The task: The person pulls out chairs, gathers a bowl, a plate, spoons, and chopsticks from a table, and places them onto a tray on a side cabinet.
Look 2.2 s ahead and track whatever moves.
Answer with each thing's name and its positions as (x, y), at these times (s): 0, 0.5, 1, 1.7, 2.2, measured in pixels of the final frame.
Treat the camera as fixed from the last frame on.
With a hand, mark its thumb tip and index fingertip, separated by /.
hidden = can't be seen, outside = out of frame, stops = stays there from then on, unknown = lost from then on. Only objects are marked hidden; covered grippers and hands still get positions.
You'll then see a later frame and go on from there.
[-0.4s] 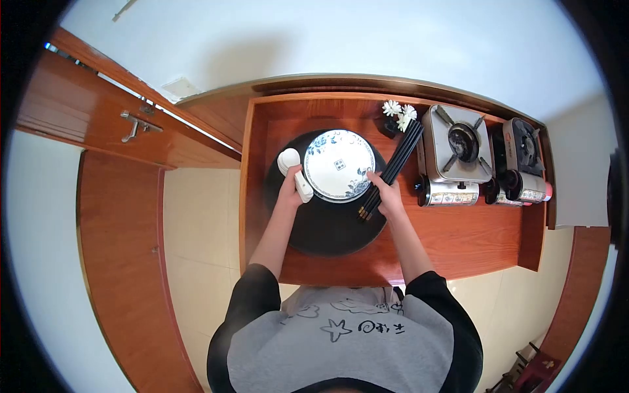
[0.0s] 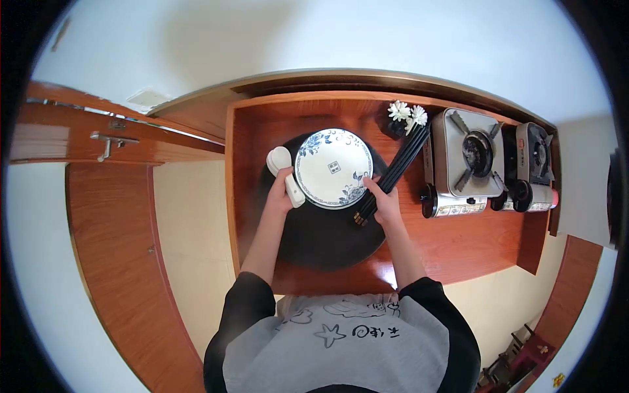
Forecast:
stack of blue floral white plates: (333, 168) (320, 173) (311, 133) stops
stack of white ceramic spoons: (285, 175) (264, 179) (255, 145) (260, 123) (263, 119)
bundle of black chopsticks: (393, 172) (388, 187) (373, 181) (354, 145) (353, 146)
left hand: (291, 168)/(302, 163) (272, 171)/(284, 168) (266, 140)/(270, 136) (266, 138)/(255, 128) (263, 134)/(253, 123)
right hand: (366, 180)/(371, 184) (355, 194)/(361, 199) (356, 190)/(361, 199) (350, 167)/(362, 162) (349, 172)/(365, 158)

